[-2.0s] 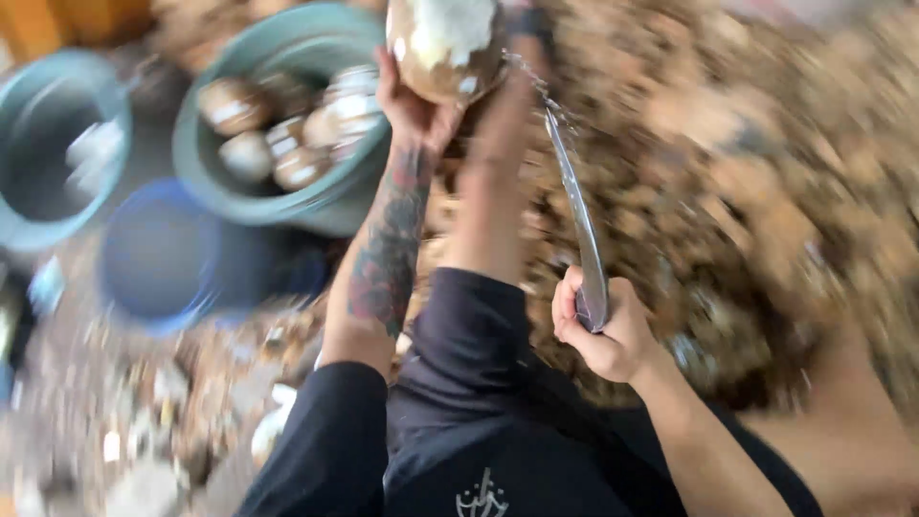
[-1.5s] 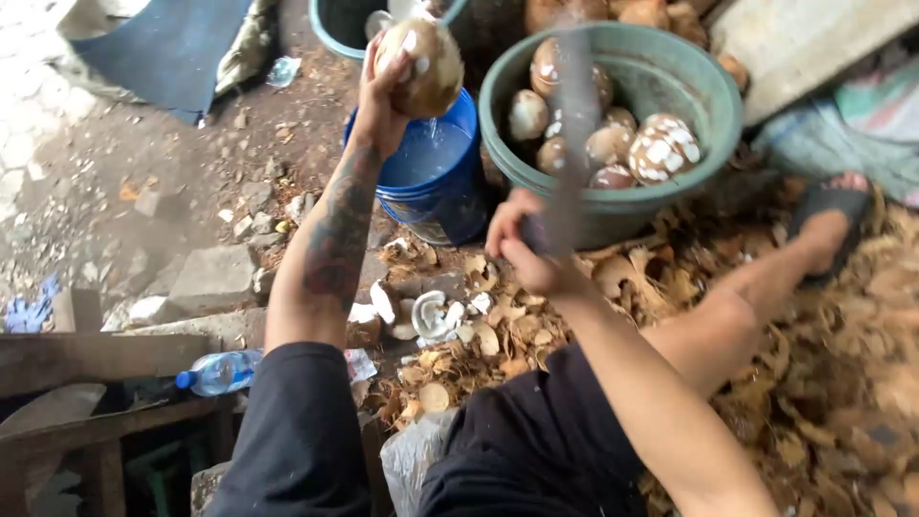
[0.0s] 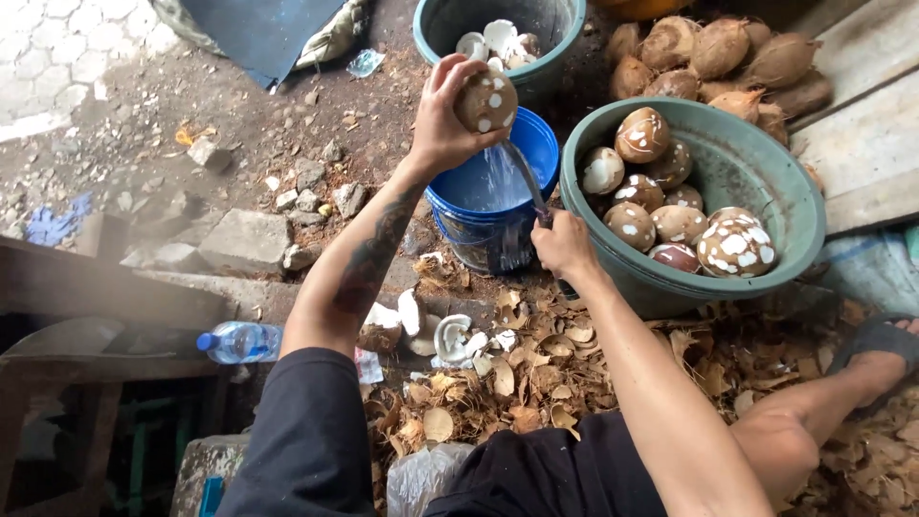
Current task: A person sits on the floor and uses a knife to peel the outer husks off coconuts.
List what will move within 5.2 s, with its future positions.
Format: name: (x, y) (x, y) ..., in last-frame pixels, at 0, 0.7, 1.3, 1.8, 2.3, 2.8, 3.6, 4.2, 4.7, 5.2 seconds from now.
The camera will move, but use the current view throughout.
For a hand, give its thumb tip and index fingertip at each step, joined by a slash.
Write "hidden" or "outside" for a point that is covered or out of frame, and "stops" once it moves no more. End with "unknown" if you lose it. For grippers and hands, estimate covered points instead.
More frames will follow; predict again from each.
peeled coconut with white patches: (484, 101) (497, 100) (484, 109) (566, 119) outside outside outside outside outside outside
curved machete knife: (531, 187) (558, 204) (566, 226) (677, 288) outside outside outside outside outside outside
left hand: (505, 132)/(484, 67) (506, 138)/(515, 84) (491, 142)/(517, 111) (556, 95)/(557, 89) outside outside outside outside outside outside
right hand: (543, 230)/(538, 247) (553, 239)/(554, 243) (557, 259)/(553, 269) (629, 327)/(638, 342) outside outside outside outside outside outside

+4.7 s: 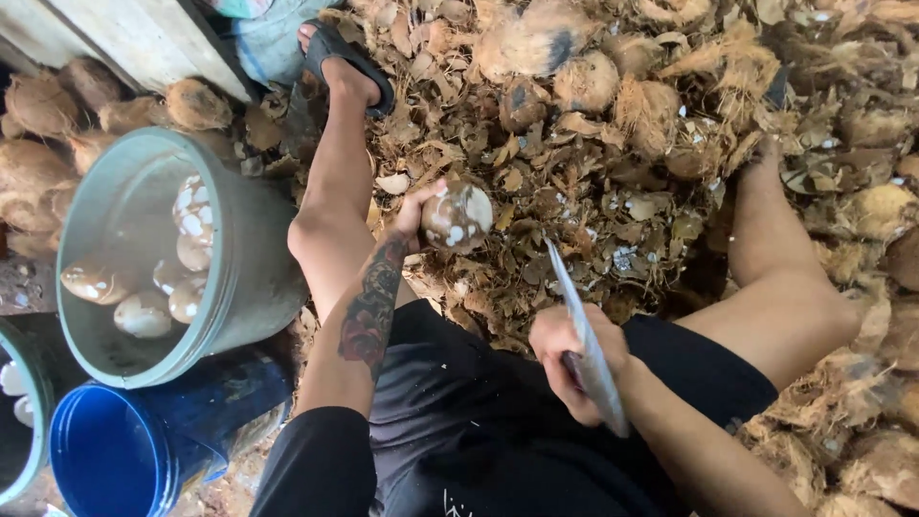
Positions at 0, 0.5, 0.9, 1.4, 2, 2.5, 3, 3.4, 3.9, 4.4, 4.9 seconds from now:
peeled coconut with white patches: (457, 215) (461, 204) (462, 207) (464, 207) (455, 198) (467, 211) (474, 214) (476, 218) (489, 198) (591, 198) (591, 198)
curved machete knife: (586, 337) (511, 263) (623, 328) (534, 267) (551, 233) (594, 223) (616, 219) stops
left hand: (447, 183)/(464, 200) (441, 181)/(462, 184) (442, 184)/(464, 190) (446, 184)/(462, 193) (426, 176)/(456, 180) (449, 189)/(465, 193) (461, 189)/(470, 205) (467, 192)/(471, 210) (477, 169)/(487, 193) (534, 237)/(548, 214) (532, 240)/(543, 235)
right hand: (544, 353)/(545, 358) (520, 331)/(527, 337) (528, 344)/(537, 362) (527, 326)/(532, 349) (545, 301)/(547, 311) (583, 264)/(596, 257) (579, 236)/(584, 231) (565, 250)/(574, 246) (548, 226)/(559, 221) (595, 200)/(617, 202) (586, 202)/(616, 203)

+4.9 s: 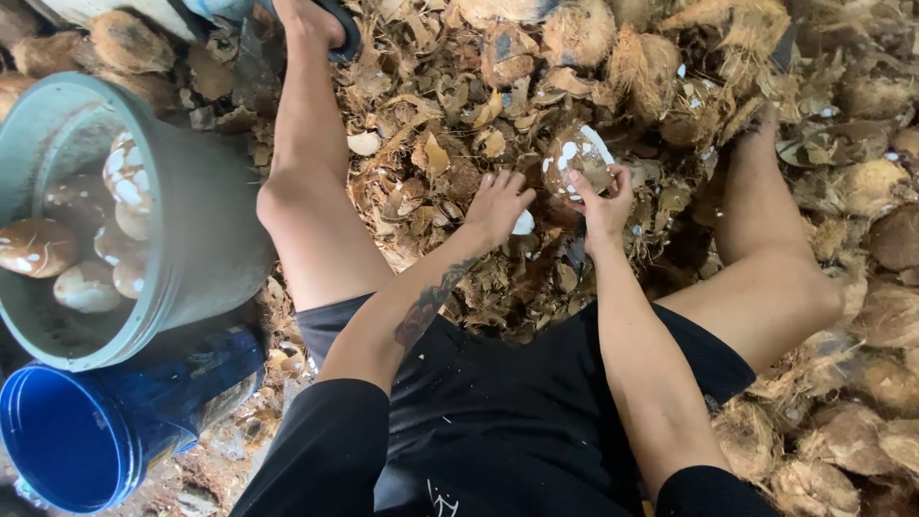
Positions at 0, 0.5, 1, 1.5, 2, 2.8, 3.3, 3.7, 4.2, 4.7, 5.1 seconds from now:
peeled coconut with white patches: (579, 165) (554, 137) (113, 167) (134, 241) (124, 257) (111, 252) stops
white coconut cap piece: (520, 221) (453, 136) (124, 339) (267, 430) (308, 416) hidden hidden hidden hidden hidden hidden
brown fibrous coconut: (695, 111) (695, 111) (695, 111) (695, 111) (695, 111) (695, 111) (695, 111) (695, 111) (698, 123) (708, 114) (537, 166)
left hand: (514, 209)/(527, 203) (432, 140)/(427, 136) (115, 340)/(105, 357) (265, 429)/(255, 436) (305, 420)/(302, 426) (239, 117)/(229, 109) (456, 186)/(453, 175) (447, 201)/(445, 188) (443, 195)/(444, 180) (450, 178)/(455, 161) (490, 207)/(480, 152)
right hand: (574, 170)/(605, 170) (542, 148)/(577, 139) (146, 206)/(117, 154) (143, 245)/(140, 236) (141, 253)/(121, 248) (436, 87)/(434, 86) (605, 204)/(610, 204) (639, 129)/(660, 94) (638, 157)/(682, 98) (672, 153)/(724, 130) (522, 180)/(559, 147)

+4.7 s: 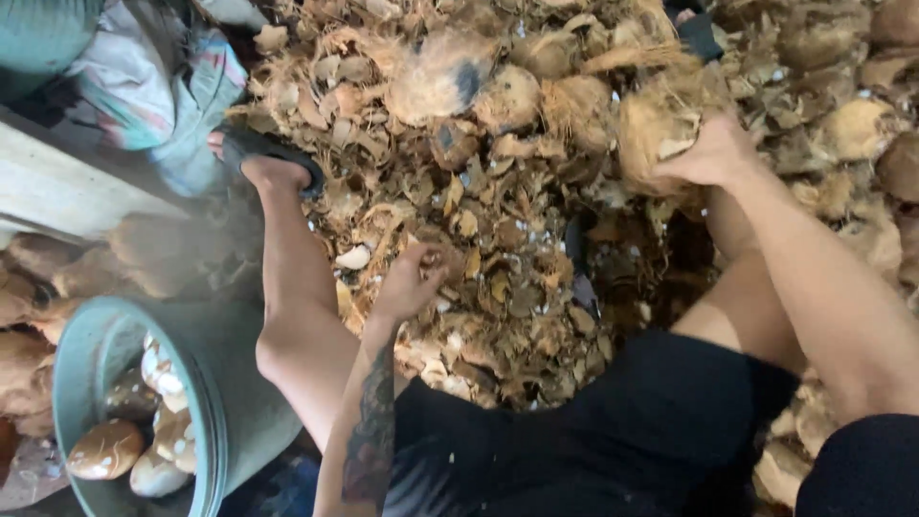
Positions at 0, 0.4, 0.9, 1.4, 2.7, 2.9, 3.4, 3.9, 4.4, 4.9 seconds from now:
brown fibrous coconut: (665, 134) (516, 253) (473, 307) (492, 309) (473, 316) (493, 360) (481, 314) (483, 317) (467, 321) (475, 309)
left hand: (447, 270)/(447, 250) (491, 290)/(466, 239) (442, 284)/(460, 265) (504, 303)/(476, 261) (446, 270)/(471, 259) (488, 276)/(520, 278) (440, 273)/(470, 272) (448, 278)/(477, 273) (416, 280)/(464, 270) (449, 281)/(459, 267)
right hand: (647, 176)/(690, 136) (510, 261)/(535, 213) (499, 252)/(496, 254) (496, 260)/(498, 268) (493, 273)/(482, 250) (489, 308)/(482, 283) (501, 267)/(511, 257) (493, 273)/(500, 258) (484, 271)/(488, 246) (488, 243)/(491, 232)

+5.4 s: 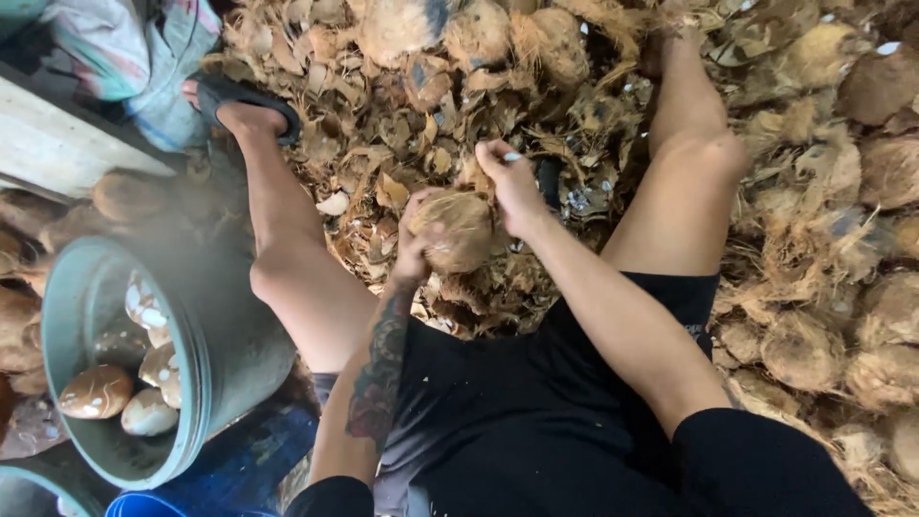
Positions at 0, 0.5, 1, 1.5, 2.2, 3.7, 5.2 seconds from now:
curved machete knife: (547, 181) (547, 181) (547, 181) (547, 181) (547, 181) (556, 186) (464, 180)
brown fibrous coconut: (455, 230) (475, 237) (438, 230) (399, 198) (454, 221) (420, 206) (404, 208)
tuft of husk fibre: (481, 175) (514, 161) (701, 113) (782, 180) hidden hidden hidden
left hand: (454, 224)/(446, 185) (459, 214)/(473, 219) (443, 256)/(428, 266) (353, 203)/(382, 171) (434, 212)/(437, 176) (378, 186)/(412, 177) (366, 196)/(397, 189)
right hand: (479, 137)/(477, 154) (538, 104)/(527, 157) (695, 76)/(697, 96) (785, 175)/(787, 182) (457, 158)/(446, 160) (542, 228)/(565, 225) (478, 324)/(486, 327)

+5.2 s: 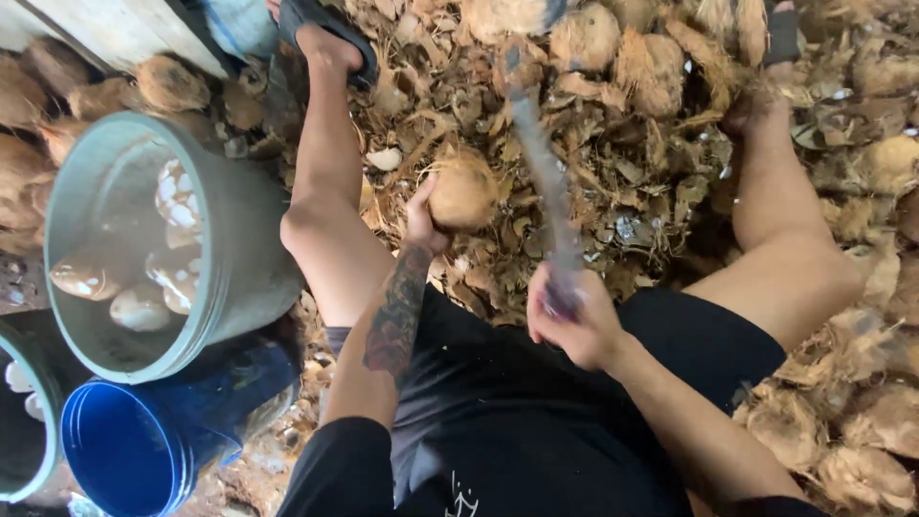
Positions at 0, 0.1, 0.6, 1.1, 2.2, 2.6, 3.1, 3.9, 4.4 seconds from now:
curved machete knife: (543, 187) (690, 270) (590, 237) (561, 208) (526, 227) (497, 246) (621, 406) (507, 251) (627, 356)
left hand: (431, 170)/(457, 172) (430, 170)/(457, 175) (438, 168)/(463, 174) (423, 171)/(449, 169) (440, 181)/(459, 180) (438, 175)/(461, 178) (446, 180)/(474, 189) (410, 169)/(442, 160) (400, 183)/(436, 179)
right hand: (525, 328)/(532, 334) (531, 328)/(529, 341) (523, 331)/(528, 346) (540, 316)/(549, 335) (519, 308)/(524, 322) (519, 311)/(527, 317) (517, 338)/(525, 364) (515, 299)/(522, 306) (519, 309)/(525, 309)

